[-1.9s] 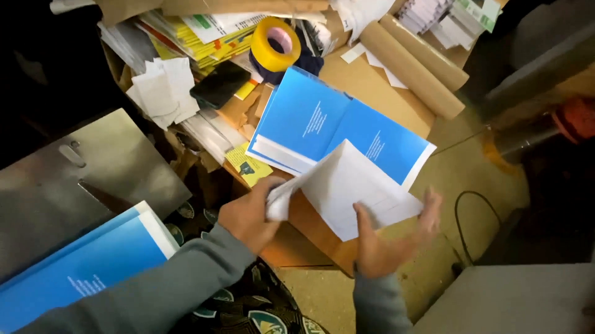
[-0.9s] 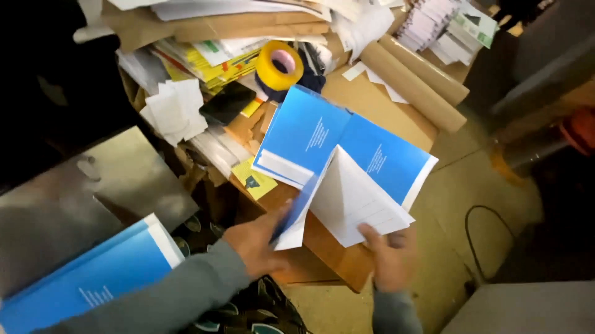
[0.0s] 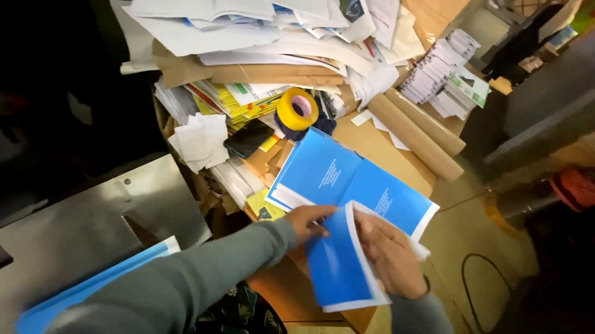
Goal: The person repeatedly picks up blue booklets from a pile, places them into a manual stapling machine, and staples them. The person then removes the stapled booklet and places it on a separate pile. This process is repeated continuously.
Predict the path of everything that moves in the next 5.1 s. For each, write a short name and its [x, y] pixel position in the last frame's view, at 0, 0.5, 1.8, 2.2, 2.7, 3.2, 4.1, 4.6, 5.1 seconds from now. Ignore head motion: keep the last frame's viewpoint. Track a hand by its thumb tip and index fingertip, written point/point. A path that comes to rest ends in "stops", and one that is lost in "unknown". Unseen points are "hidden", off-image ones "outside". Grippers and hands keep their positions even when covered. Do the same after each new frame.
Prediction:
blue booklet: [351, 257] [305, 265] [28, 274] outside outside [1, 292] outside outside outside
small stack of blue booklets: [98, 283] [98, 283] [98, 283] [98, 283] [98, 283] [98, 283] [101, 324] outside outside
left hand: [326, 232]/[340, 212] [269, 269]/[263, 239] outside outside outside outside [108, 312]/[81, 289] outside outside

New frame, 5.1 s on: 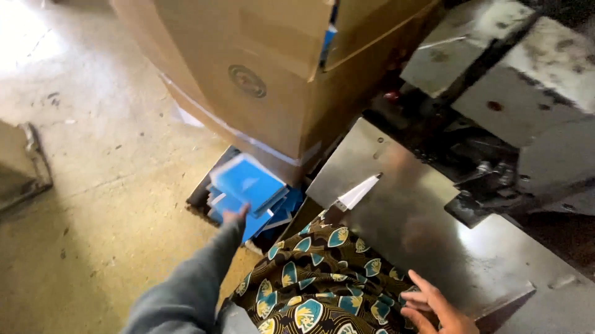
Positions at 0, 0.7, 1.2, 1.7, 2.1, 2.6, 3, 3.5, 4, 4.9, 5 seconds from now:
blue booklet: [247, 183] hidden hidden hidden hidden hidden hidden [283, 177] stops
small stack of blue booklets: [251, 188] hidden hidden hidden hidden hidden hidden [286, 190] stops
blue booklet: hidden outside outside hidden outside outside outside outside [496, 255] [436, 228] [436, 227]
left hand: [238, 203]/[234, 209] [453, 306]/[488, 321] outside outside outside outside outside outside/[572, 284] [459, 216]/[458, 214] [426, 197]/[428, 181] [427, 197]/[429, 182]
right hand: [406, 312]/[409, 270] outside outside unknown

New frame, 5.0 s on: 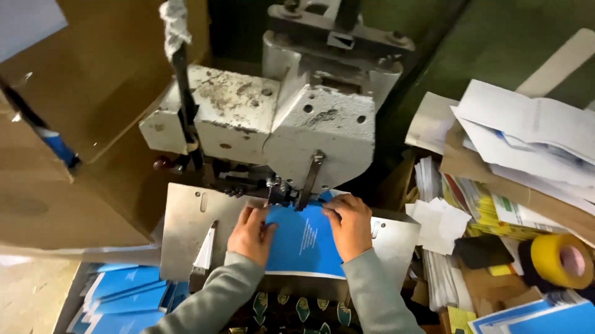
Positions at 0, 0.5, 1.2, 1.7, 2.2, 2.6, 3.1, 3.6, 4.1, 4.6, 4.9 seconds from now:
blue booklet: [303, 239] [291, 245] [327, 275] stops
blue booklet: [525, 320] [525, 320] [525, 320] outside outside outside outside [398, 309] [379, 247] [358, 241] [288, 238]
left hand: [274, 224]/[268, 212] [258, 290]/[263, 272] [453, 314]/[489, 317] [500, 328]/outside outside outside outside [378, 301]/[374, 297] [342, 219]/[336, 229] [318, 228]/[309, 235] [246, 209]/[244, 210]
right hand: [323, 209]/[325, 210] [326, 265]/[320, 233] outside outside outside outside outside outside [447, 245]/[449, 248] [412, 238]/[414, 234] [338, 216]/[340, 213]

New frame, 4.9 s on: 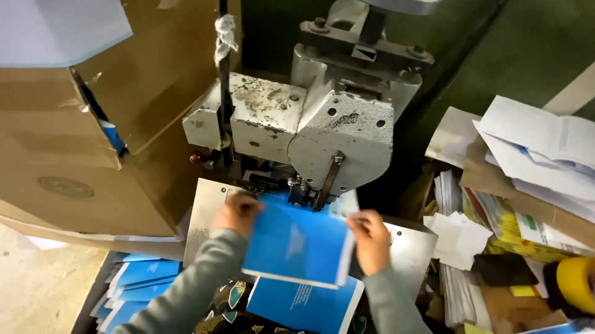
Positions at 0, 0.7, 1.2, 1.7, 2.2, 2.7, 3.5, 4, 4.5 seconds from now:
blue booklet: [299, 241] [308, 240] [311, 246] [310, 263] [309, 281] [307, 302] stops
left hand: [262, 207]/[260, 207] [277, 219]/[270, 208] [285, 256]/[278, 248] unknown
right hand: [350, 221]/[352, 218] [332, 210]/[335, 212] [327, 244]/[330, 212] [333, 299]/[333, 254] outside outside outside outside unknown

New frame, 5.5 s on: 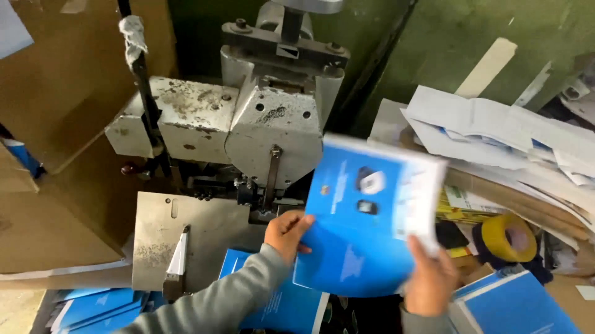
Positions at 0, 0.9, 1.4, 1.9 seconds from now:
blue booklet: [367, 218] [228, 234] [242, 234] [267, 236]
left hand: [312, 216]/[313, 224] [189, 205]/[181, 206] [214, 216]/[205, 214] [242, 222]/[234, 214]
right hand: [416, 251]/[419, 240] [282, 205]/[286, 206] [282, 209]/[291, 198] [291, 210]/[294, 202]

